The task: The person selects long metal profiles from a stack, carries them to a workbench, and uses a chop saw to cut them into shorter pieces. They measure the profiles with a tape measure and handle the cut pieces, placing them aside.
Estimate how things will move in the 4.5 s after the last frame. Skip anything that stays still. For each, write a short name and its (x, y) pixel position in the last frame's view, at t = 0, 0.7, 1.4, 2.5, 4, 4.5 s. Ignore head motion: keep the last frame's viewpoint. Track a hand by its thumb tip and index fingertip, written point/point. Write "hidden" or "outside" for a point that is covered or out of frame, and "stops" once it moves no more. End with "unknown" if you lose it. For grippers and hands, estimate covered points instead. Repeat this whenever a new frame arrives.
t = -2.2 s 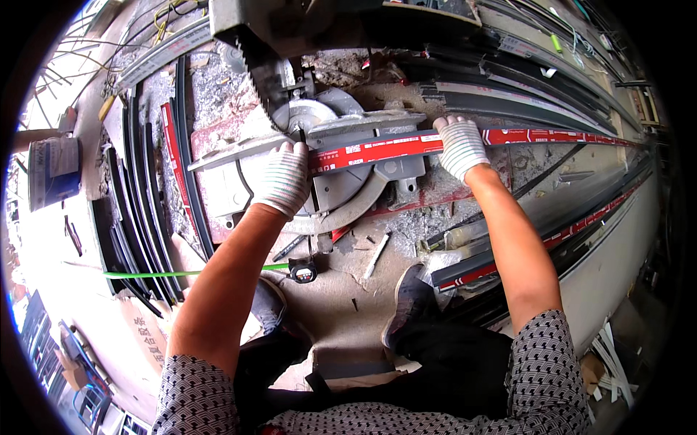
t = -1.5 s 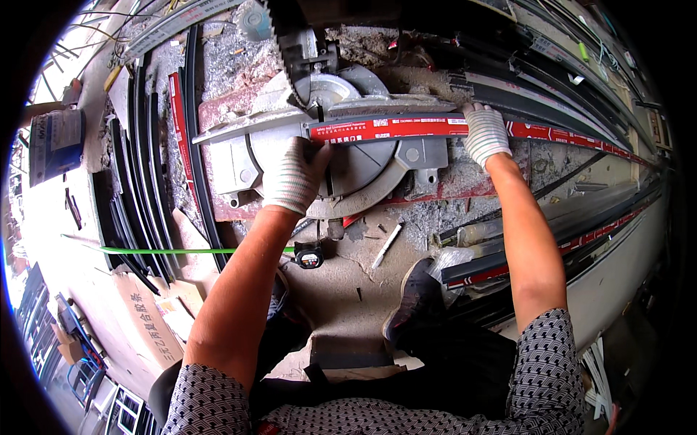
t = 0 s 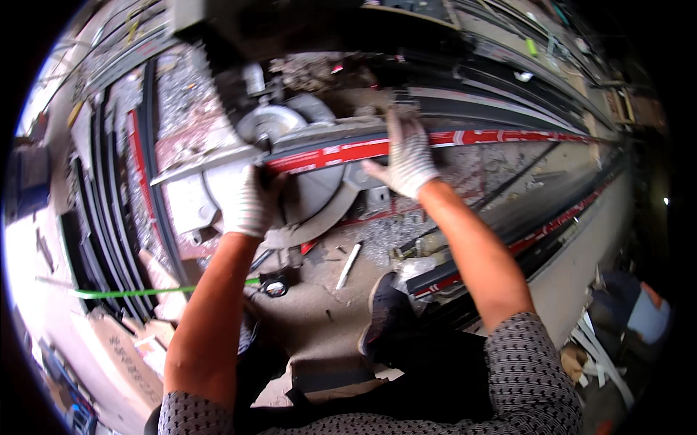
long metal profile with red film: (436, 138) (438, 135) (440, 138) (492, 139) (591, 226) (534, 221)
left hand: (282, 177)/(267, 176) (276, 176)/(264, 173) (282, 174)/(270, 168) (272, 179)/(264, 172) (335, 322)/(323, 309) (299, 295)/(288, 279)
right hand: (368, 165)/(393, 109) (359, 164)/(383, 107) (374, 156)/(391, 104) (400, 143)/(399, 129) (559, 206)/(555, 213) (492, 205)/(486, 210)

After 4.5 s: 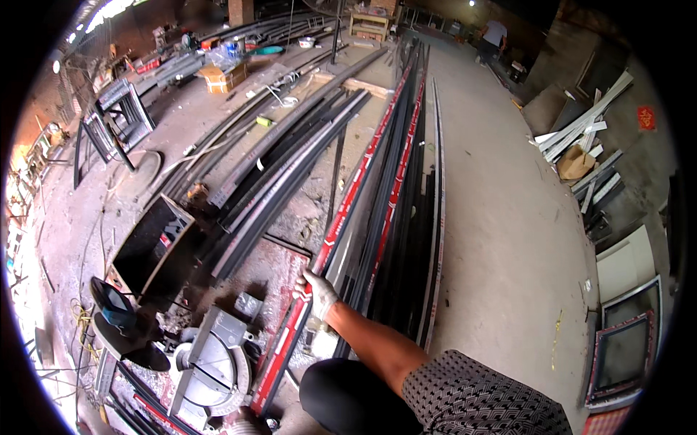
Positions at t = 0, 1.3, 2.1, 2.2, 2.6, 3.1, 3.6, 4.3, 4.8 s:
long metal profile with red film: (332, 239) (272, 261) (249, 272) (241, 286) (238, 295) (240, 293) (232, 301) (237, 294) (238, 290)
left hand: (261, 415)/(250, 412) (213, 377)/(211, 369) (213, 378)/(195, 365) (214, 385)/(195, 377) (210, 380)/(205, 383) (209, 376)/(205, 377) stops
right hand: (303, 270)/(302, 278) (257, 307)/(254, 293) (247, 289)/(242, 288) (247, 286)/(241, 285) (250, 285)/(240, 283) (251, 296)/(231, 285) (243, 313)/(213, 293) (240, 320)/(215, 296) (237, 320)/(215, 296)

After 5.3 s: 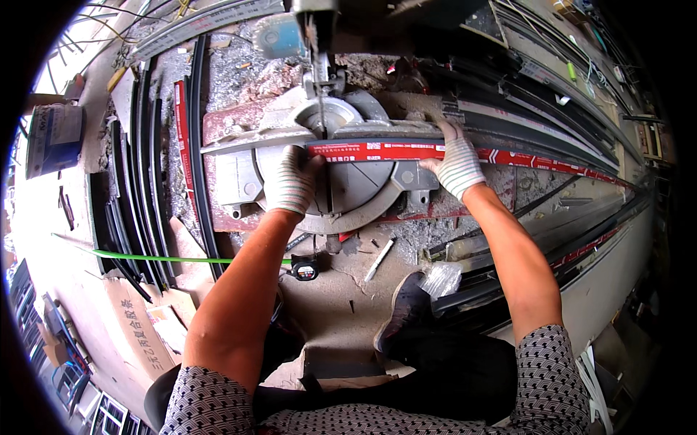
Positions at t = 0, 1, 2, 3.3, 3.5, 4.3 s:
long metal profile with red film: (477, 156) (444, 149) (445, 146) (461, 153) stops
left hand: (321, 159)/(310, 156) (232, 129)/(242, 148) (248, 143)/(252, 155) (315, 151)/(312, 162) (319, 156)/(312, 163) (332, 163)/(323, 160)
right hand: (424, 161)/(441, 121) (437, 161)/(448, 123) (435, 158)/(447, 122) (450, 162)/(453, 142) (452, 162)/(454, 144) (458, 162)/(459, 142)

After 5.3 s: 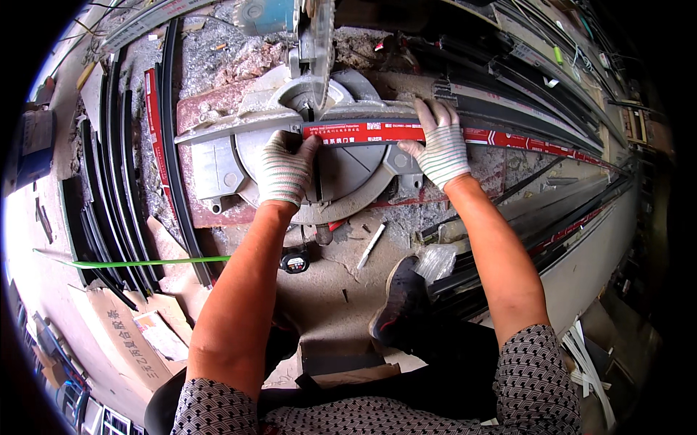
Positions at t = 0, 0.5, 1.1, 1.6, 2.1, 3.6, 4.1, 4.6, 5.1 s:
chop saw head with teal handle: (319, 22) (319, 22) (319, 22) (319, 22) (319, 22) (319, 22) (319, 22) (319, 22) outside
left hand: (317, 138)/(306, 141) (223, 136)/(203, 117) (218, 134)/(204, 124) (300, 159)/(286, 146) (314, 149)/(306, 145) (315, 145)/(308, 144) (222, 160)/(219, 144) unknown

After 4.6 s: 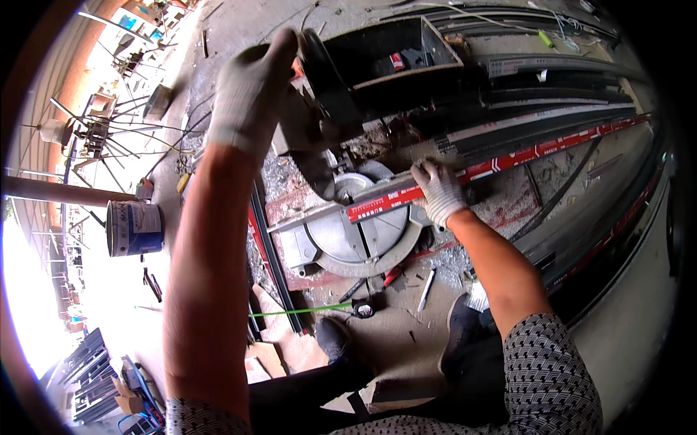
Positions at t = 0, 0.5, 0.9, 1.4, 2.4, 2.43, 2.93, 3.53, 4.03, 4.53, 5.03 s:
long metal profile with red film: (479, 171) (483, 171) (477, 169) (508, 160) (518, 156) (518, 157) (516, 157) (516, 158) (514, 159) stops
chop saw head with teal handle: (310, 109) (311, 111) (315, 137) (331, 194) (338, 204) (338, 204) (339, 205) (341, 212) (344, 216) (348, 220) (349, 221)
left hand: (292, 38)/(294, 54) (320, 29)/(326, 47) (341, 69)/(336, 84) (378, 189)/(346, 157) (390, 230)/(348, 204) (390, 230)/(348, 203) (391, 230)/(351, 205) (396, 239)/(351, 212) (401, 247)/(353, 218) (405, 251)/(356, 222) (407, 254)/(356, 223)

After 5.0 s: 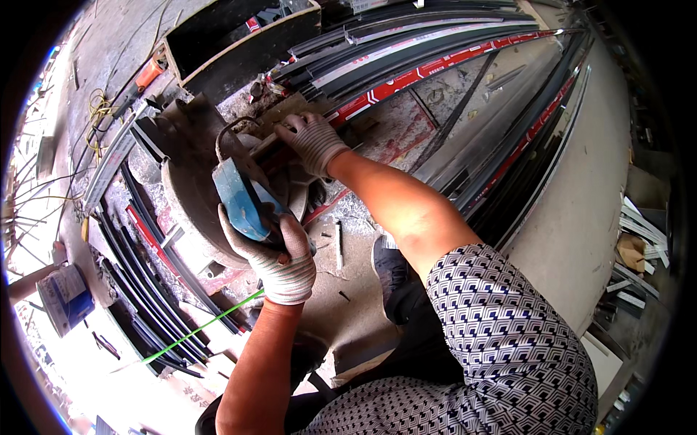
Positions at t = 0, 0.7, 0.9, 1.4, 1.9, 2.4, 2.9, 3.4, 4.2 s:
long metal profile with red film: (387, 88) (386, 89) (384, 89) (384, 88) (355, 103) (351, 110) (345, 112) (358, 110) (372, 102)
chop saw head with teal handle: (229, 204) (236, 211) (237, 213) (211, 191) (173, 145) (163, 115) (147, 126) (156, 126) (156, 126)
left hand: (286, 220)/(223, 206) (294, 225)/(233, 215) (297, 228)/(235, 217) (269, 206)/(203, 191) (157, 53)/(162, 56) (165, 35)/(169, 39) (105, 41)/(109, 44) (209, 271)/(211, 269) (230, 280)/(233, 278)
right hand: (297, 154)/(278, 126) (301, 155)/(281, 125) (298, 163)/(279, 124) (292, 156)/(279, 127) (291, 156)/(279, 124) (299, 156)/(282, 121) (297, 154)/(284, 116) (341, 119)/(351, 122) (351, 97)/(348, 107)

